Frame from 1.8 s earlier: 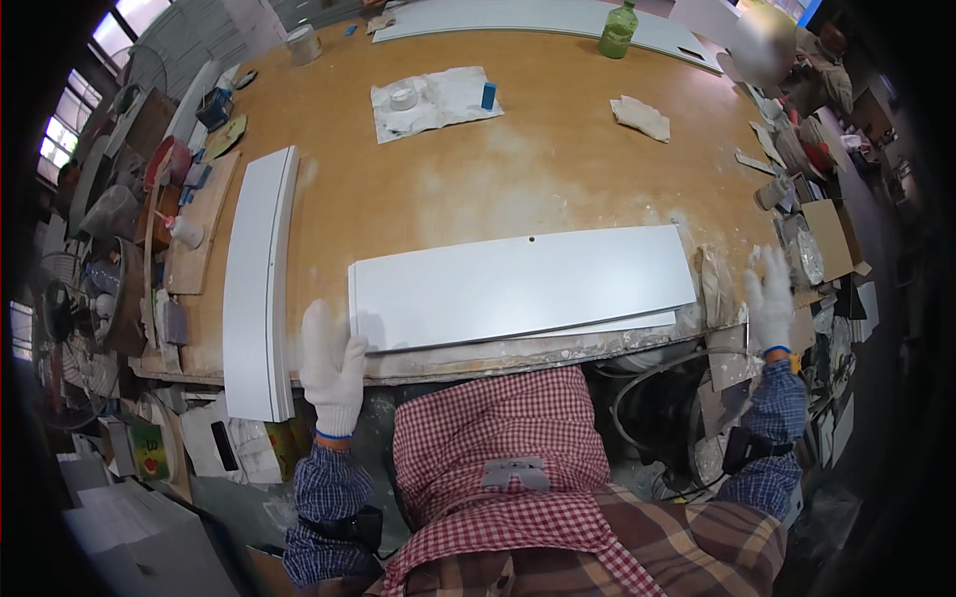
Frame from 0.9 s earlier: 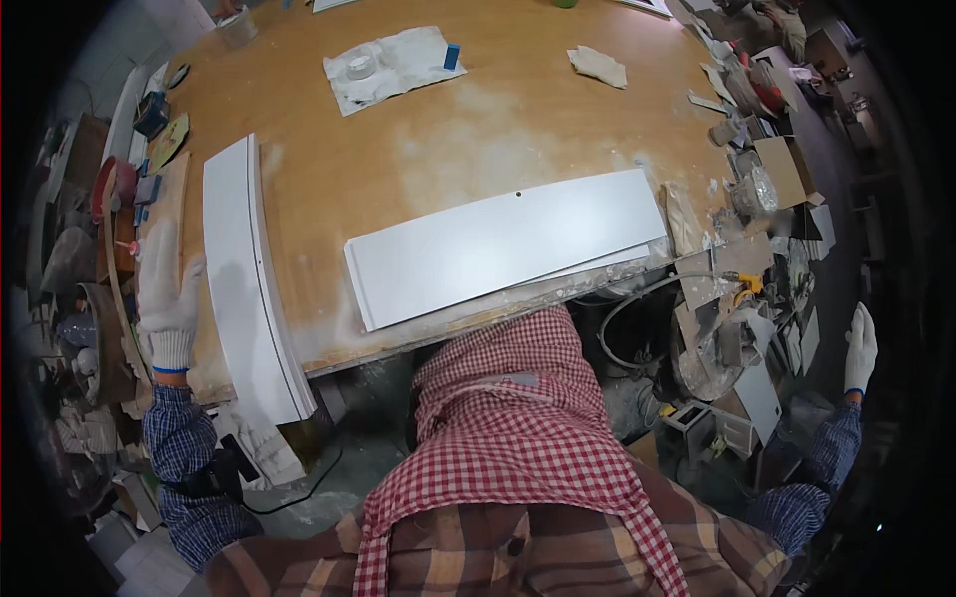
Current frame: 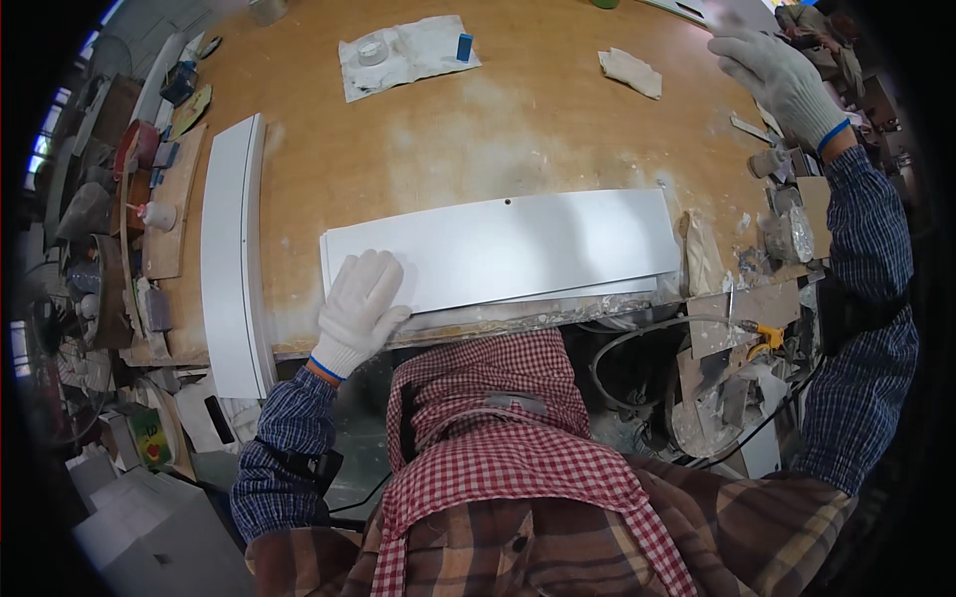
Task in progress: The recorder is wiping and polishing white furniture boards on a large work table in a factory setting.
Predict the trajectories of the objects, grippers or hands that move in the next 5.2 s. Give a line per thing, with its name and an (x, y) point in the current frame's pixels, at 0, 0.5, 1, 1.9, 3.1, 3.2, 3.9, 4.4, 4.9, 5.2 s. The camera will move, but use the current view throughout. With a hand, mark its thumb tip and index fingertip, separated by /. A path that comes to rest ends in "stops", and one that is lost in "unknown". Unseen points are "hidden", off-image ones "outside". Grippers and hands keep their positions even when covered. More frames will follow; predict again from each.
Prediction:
green plastic bottle: (603, 3) (603, 3) (603, 3) outside (573, 48) (573, 48) (573, 48) (553, 48) (542, 57) (541, 61)
stained beige wiping rag: (701, 254) (701, 254) (701, 254) (701, 254) (701, 254) (701, 254) (697, 234) (578, 4) (563, 24) (562, 53)
left hand: (404, 312)/(395, 265) (412, 320)/(396, 271) (415, 329)/(391, 286) (394, 344)/(392, 328) (399, 332)/(380, 295) (392, 329)/(376, 287) (399, 322)/(390, 274) (412, 327)/(402, 282) stops
right hand: (733, 61)/(722, 40) (765, 96)/(762, 84) (722, 77)/(721, 70) outside (530, 103)/(540, 77) (552, 192)/(548, 167) (702, 213)/(709, 210) (583, 13)/(573, 1) (553, 24)/(565, 15) (551, 22)/(566, 10)

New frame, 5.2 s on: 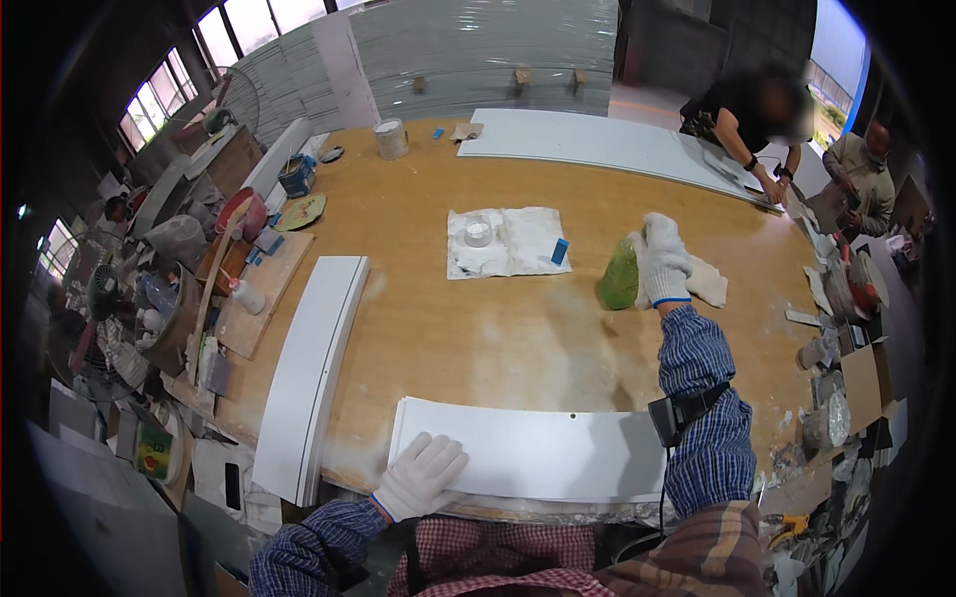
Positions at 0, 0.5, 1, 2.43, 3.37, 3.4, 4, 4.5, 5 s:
green plastic bottle: (620, 275) (631, 253) (752, 229) (651, 270) stops
stained beige wiping rag: (639, 266) (661, 236) (727, 282) (559, 419) (558, 414) (550, 412) (577, 420) (526, 410) hidden
white board with a small hole: (545, 455) (545, 455) (545, 455) (545, 455) (545, 455) (545, 455) (545, 455) (545, 455) (574, 442)
right hand: (633, 232)/(647, 219) (651, 217)/(668, 206) (732, 263)/(727, 251) (568, 424)/(564, 412) (566, 422)/(564, 412) (561, 420)/(559, 410) (583, 428)/(579, 416) (534, 425)/(529, 411) (550, 399)/(555, 405)

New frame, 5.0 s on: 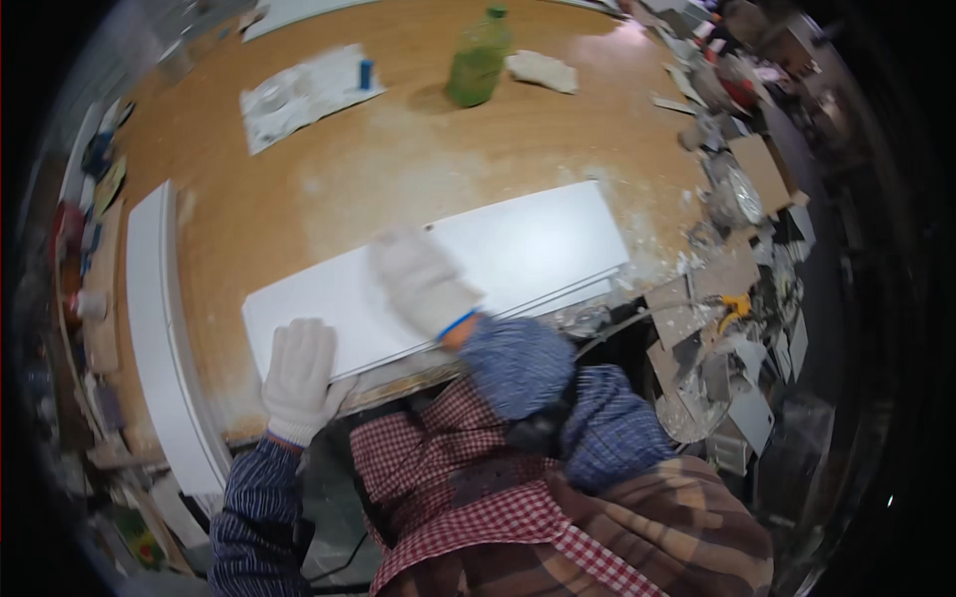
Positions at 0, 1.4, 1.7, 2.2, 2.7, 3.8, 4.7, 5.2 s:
white board with a small hole: (445, 278) (445, 271) (449, 268) (463, 274) (415, 286) (401, 297) (436, 285) (451, 278)
left hand: (345, 380)/(324, 331) (331, 388)/(300, 334) (333, 385)/(304, 335) (343, 381)/(322, 336) (306, 385)/(279, 366) (272, 405)/(231, 385) (264, 343)/(244, 317) (266, 335)/(246, 310)
right hand: (399, 241)/(408, 245) (441, 225)/(448, 230) (405, 244)/(411, 243) (313, 270)/(320, 271) (366, 256)/(368, 247) (293, 387)/(290, 380) (544, 236)/(547, 232) (439, 228)/(446, 227)

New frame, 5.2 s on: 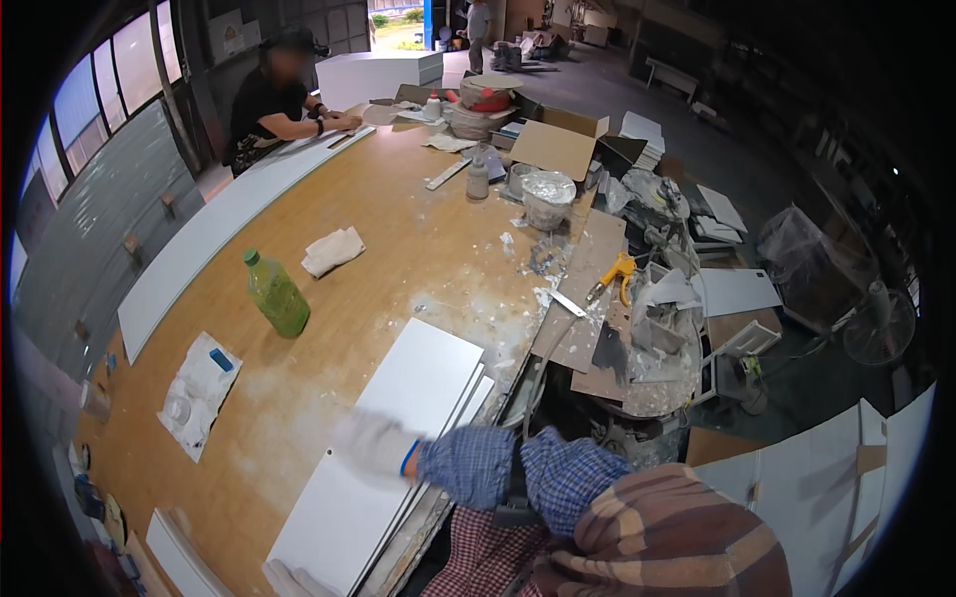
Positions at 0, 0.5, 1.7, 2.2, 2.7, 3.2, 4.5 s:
left hand: (298, 574)/(274, 564) (305, 579)/(277, 569) (298, 576)/(276, 568) (266, 592)/(249, 584) (302, 537)/(289, 533) (303, 541)/(285, 530) (308, 539)/(295, 538)
right hand: (351, 429)/(355, 425) (339, 436)/(335, 429) (370, 386)/(368, 376) (314, 581)/(315, 575) (479, 318)/(480, 308) (454, 386)/(453, 384) (476, 363)/(474, 359)

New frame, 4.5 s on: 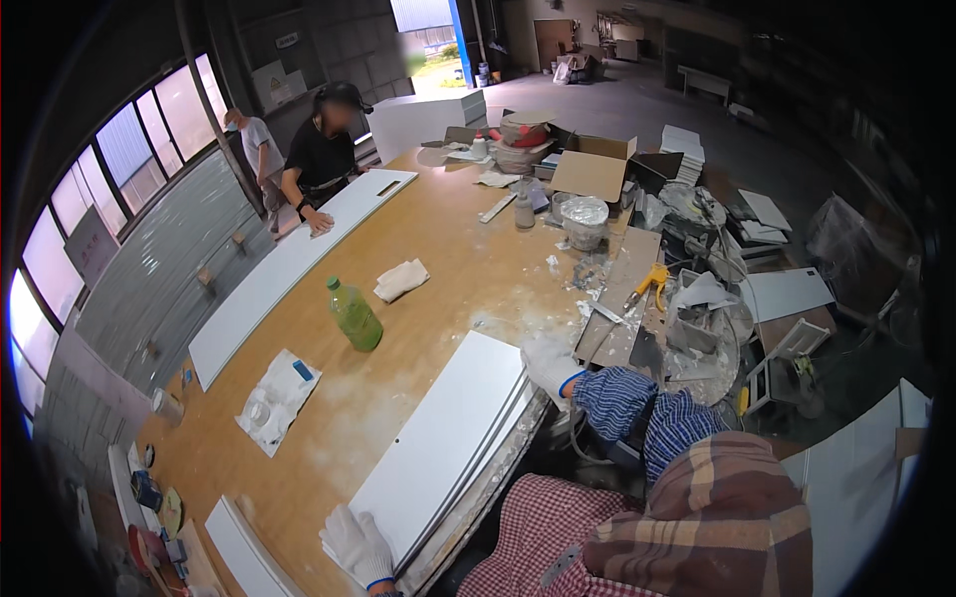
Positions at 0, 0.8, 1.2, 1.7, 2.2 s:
right hand: (526, 372)/(525, 370) (527, 371)/(528, 371) (528, 378)/(524, 374) (503, 378)/(502, 376) (468, 351)/(466, 344)

